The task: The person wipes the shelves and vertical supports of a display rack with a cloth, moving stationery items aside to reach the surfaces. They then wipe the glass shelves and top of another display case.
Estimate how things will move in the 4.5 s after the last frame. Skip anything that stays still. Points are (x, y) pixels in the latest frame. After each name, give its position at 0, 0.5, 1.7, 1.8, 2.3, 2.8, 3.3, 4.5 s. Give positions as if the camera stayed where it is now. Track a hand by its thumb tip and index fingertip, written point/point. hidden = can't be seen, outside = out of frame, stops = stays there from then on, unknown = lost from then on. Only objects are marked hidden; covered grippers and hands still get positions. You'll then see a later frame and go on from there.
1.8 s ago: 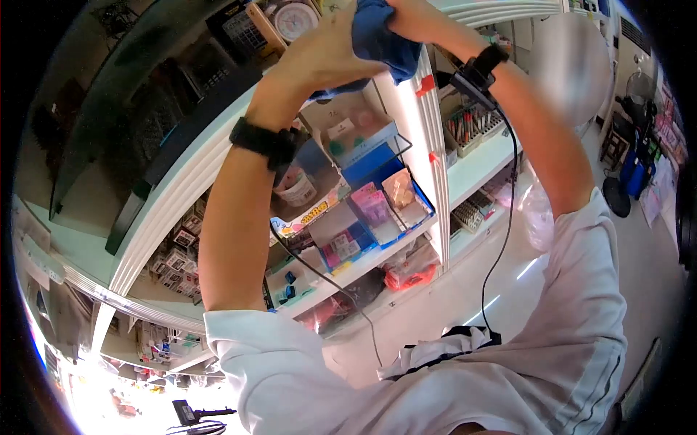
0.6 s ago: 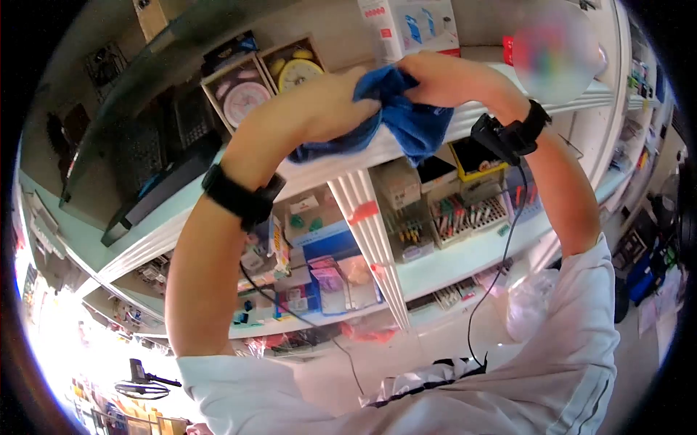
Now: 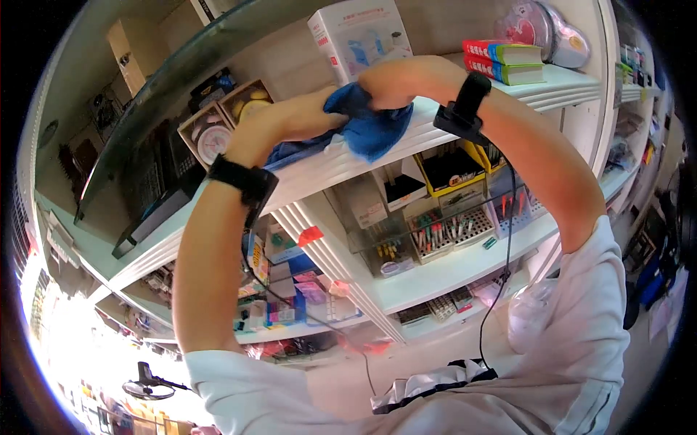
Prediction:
blue cloth: (363, 122) (398, 93) (446, 112) (451, 120) (442, 249) (446, 269) (474, 261) (422, 280)
left hand: (347, 119)/(351, 96) (393, 94)/(395, 76) (425, 107)/(422, 81) (441, 112)/(438, 81) (431, 271)/(448, 250) (441, 290)/(445, 266) (474, 282)/(476, 257) (422, 298)/(420, 277)
right hand: (373, 107)/(375, 98) (416, 77)/(411, 75) (455, 95)/(442, 82) (460, 99)/(444, 82) (460, 265)/(446, 242) (457, 280)/(449, 268) (487, 270)/(480, 256) (431, 295)/(423, 280)

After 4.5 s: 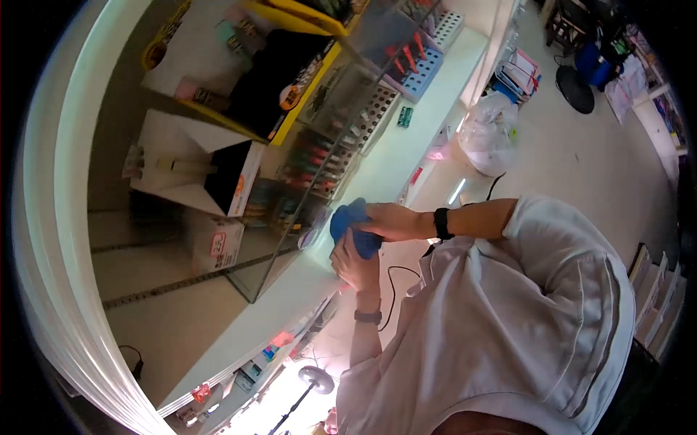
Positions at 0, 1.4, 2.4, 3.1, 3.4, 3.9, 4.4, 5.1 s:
blue cloth: (353, 226) (475, 46) outside outside outside (404, 66) (394, 91) (285, 270)
left hand: (369, 244)/(349, 229) (486, 65)/(472, 39) outside outside outside (407, 88)/(380, 43) (389, 112)/(375, 67) (285, 280)/(261, 268)
right hand: (376, 234)/(354, 227) (489, 50)/(476, 37) outside outside outside (427, 60)/(401, 42) (410, 73)/(378, 61) (299, 251)/(271, 258)

